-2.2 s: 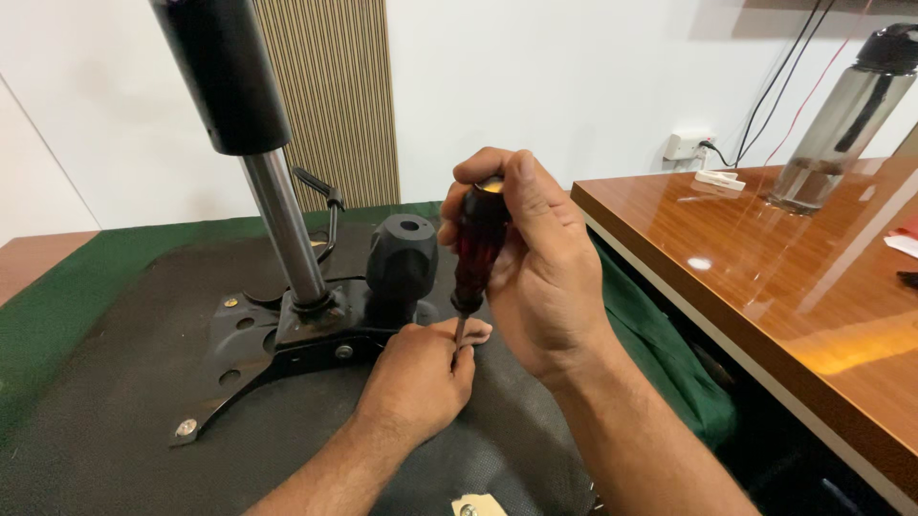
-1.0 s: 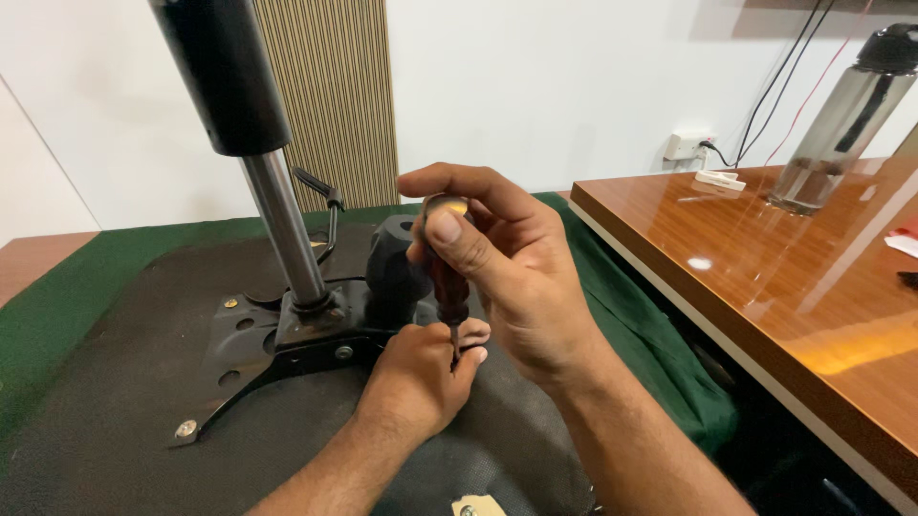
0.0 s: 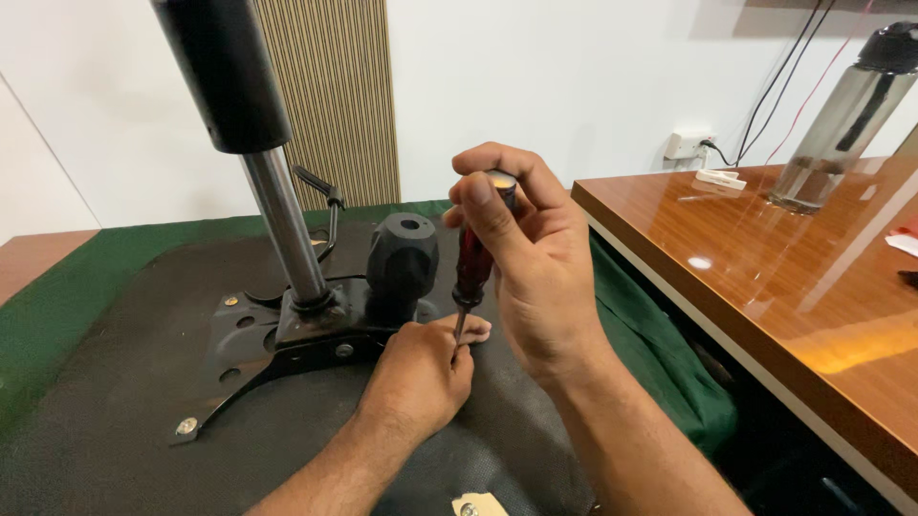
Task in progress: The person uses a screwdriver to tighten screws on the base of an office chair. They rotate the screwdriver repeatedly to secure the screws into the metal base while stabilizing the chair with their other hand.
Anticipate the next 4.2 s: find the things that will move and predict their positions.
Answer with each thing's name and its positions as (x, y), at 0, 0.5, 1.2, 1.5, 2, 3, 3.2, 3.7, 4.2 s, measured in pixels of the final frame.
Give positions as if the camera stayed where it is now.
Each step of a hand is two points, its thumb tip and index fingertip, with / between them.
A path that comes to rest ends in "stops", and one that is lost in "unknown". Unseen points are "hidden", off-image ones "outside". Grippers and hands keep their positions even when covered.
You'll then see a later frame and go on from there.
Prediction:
right hand: (477, 187)/(459, 168) (514, 166)/(455, 165) (491, 172)/(459, 167) (483, 173)/(451, 148) (466, 191)/(452, 173) (497, 178)/(443, 167) (524, 166)/(451, 175) (458, 198)/(449, 157) (495, 178)/(452, 161)

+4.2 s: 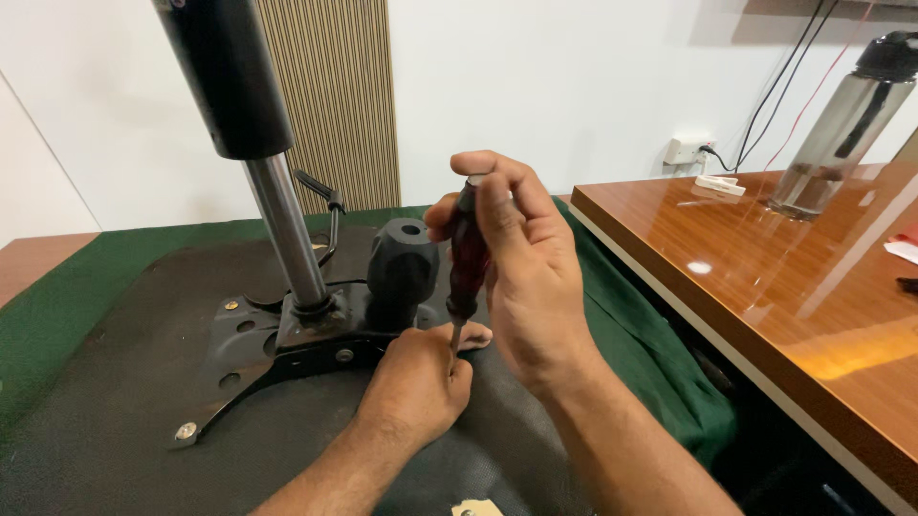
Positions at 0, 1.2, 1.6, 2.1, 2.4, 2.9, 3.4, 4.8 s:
screwdriver with dark red handle: (468, 268) (505, 264) (509, 268) (509, 270) (510, 272) (487, 262) (263, 291) (171, 321)
left hand: (463, 358)/(482, 331) (475, 381)/(487, 338) (454, 367)/(485, 337) (457, 377)/(490, 328) (460, 377)/(486, 323) (424, 395)/(447, 330) (223, 389)/(264, 337) (237, 376)/(240, 346)
right hand: (496, 183)/(454, 166) (514, 190)/(503, 150) (516, 195)/(505, 154) (518, 199)/(505, 157) (520, 201)/(503, 164) (484, 179)/(473, 144) (248, 214)/(261, 173) (113, 280)/(146, 215)

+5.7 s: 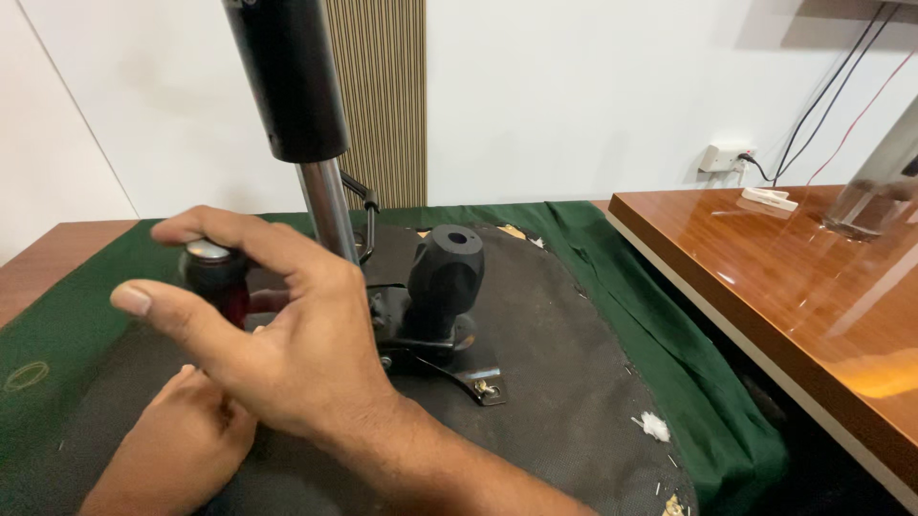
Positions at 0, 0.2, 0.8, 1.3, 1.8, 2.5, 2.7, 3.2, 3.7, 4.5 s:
screwdriver with dark red handle: (225, 304) (234, 325) (219, 336) (209, 335) (229, 291) (217, 328) (200, 333) (220, 329) (230, 296) (193, 345)
left hand: (258, 385)/(255, 379) (286, 395)/(277, 386) (281, 389)/(292, 372) (276, 381)/(283, 367) (272, 399)/(264, 414) (290, 391)/(277, 415) (293, 386)/(303, 371) (287, 405)/(270, 410) (272, 386)/(280, 377) (275, 389)/(290, 358)
right hand: (150, 305)/(166, 250) (171, 299)/(204, 248) (184, 306)/(171, 239) (150, 319)/(152, 248) (137, 283)/(180, 228) (152, 266)/(157, 234) (156, 253)/(141, 233) (169, 277)/(173, 244) (152, 290)/(162, 232) (160, 321)/(107, 218)

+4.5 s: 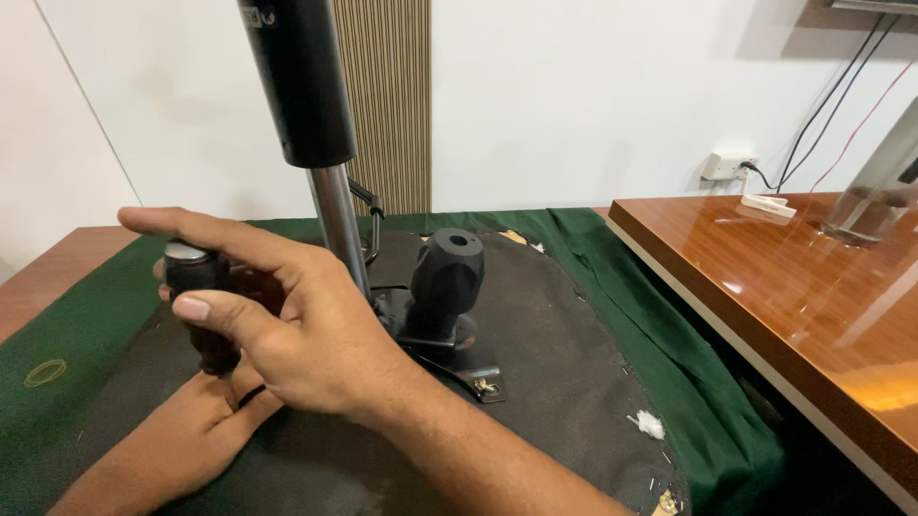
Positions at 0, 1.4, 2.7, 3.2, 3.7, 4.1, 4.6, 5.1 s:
screwdriver with dark red handle: (211, 338) (232, 326) (226, 313) (237, 288) (214, 319) (194, 340) (230, 312) (230, 315)
left hand: (284, 387)/(299, 357) (281, 381)/(278, 391) (285, 379)/(278, 382) (281, 382)/(275, 380) (280, 381)/(278, 375) (276, 387)/(268, 392) (281, 382)/(282, 387) (281, 383)/(283, 383)
right hand: (180, 314)/(133, 216) (186, 296)/(186, 222) (167, 272)/(185, 220) (193, 294)/(196, 214) (156, 294)/(160, 229) (157, 315)/(135, 249) (159, 267)/(176, 231) (184, 282)/(181, 227)

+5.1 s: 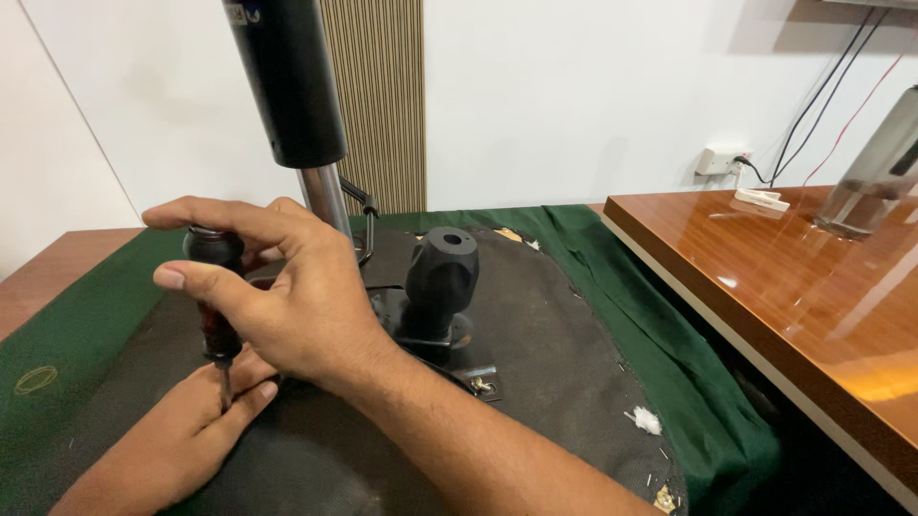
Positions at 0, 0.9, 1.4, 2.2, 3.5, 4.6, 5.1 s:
screwdriver with dark red handle: (218, 315) (223, 313) (199, 323) (225, 309) (213, 325) (215, 321) (208, 324)
left hand: (274, 384)/(276, 384) (277, 382)/(275, 369) (267, 389)/(269, 377) (263, 387)/(279, 366) (271, 385)/(299, 364) (280, 389)/(298, 376) (276, 391)/(292, 379)
right hand: (171, 284)/(167, 228) (177, 272)/(176, 217) (174, 288)/(145, 214) (211, 269)/(186, 199) (165, 276)/(144, 235) (180, 252)/(147, 217) (150, 262)/(144, 236)

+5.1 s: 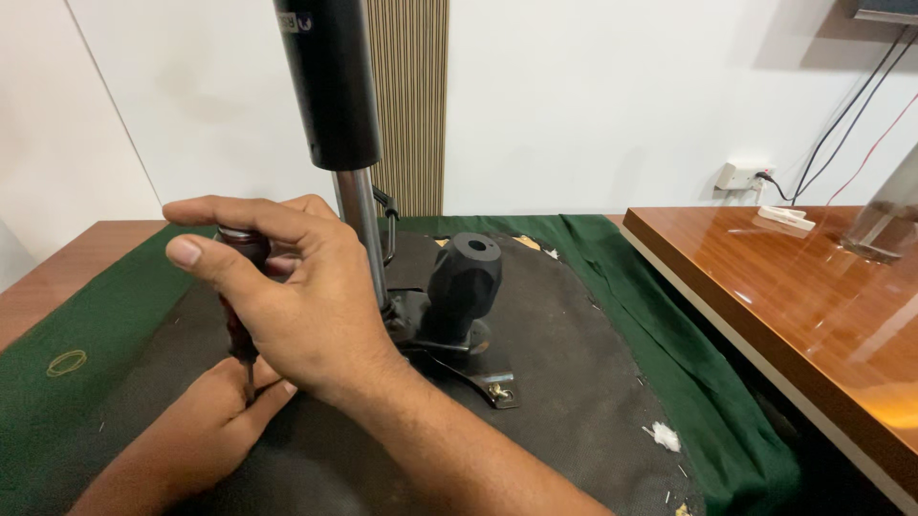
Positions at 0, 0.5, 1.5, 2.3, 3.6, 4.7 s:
screwdriver with dark red handle: (240, 318) (236, 314) (247, 318) (241, 308) (253, 305) (246, 305)
left hand: (294, 387)/(308, 376) (298, 385)/(318, 362) (297, 381)/(288, 396) (300, 381)/(304, 367) (292, 382)/(306, 339) (294, 379)/(314, 353)
right hand: (190, 256)/(183, 230) (221, 243)/(189, 210) (193, 240)/(201, 229) (192, 226)/(161, 212) (263, 202)/(209, 213) (213, 242)/(200, 205)

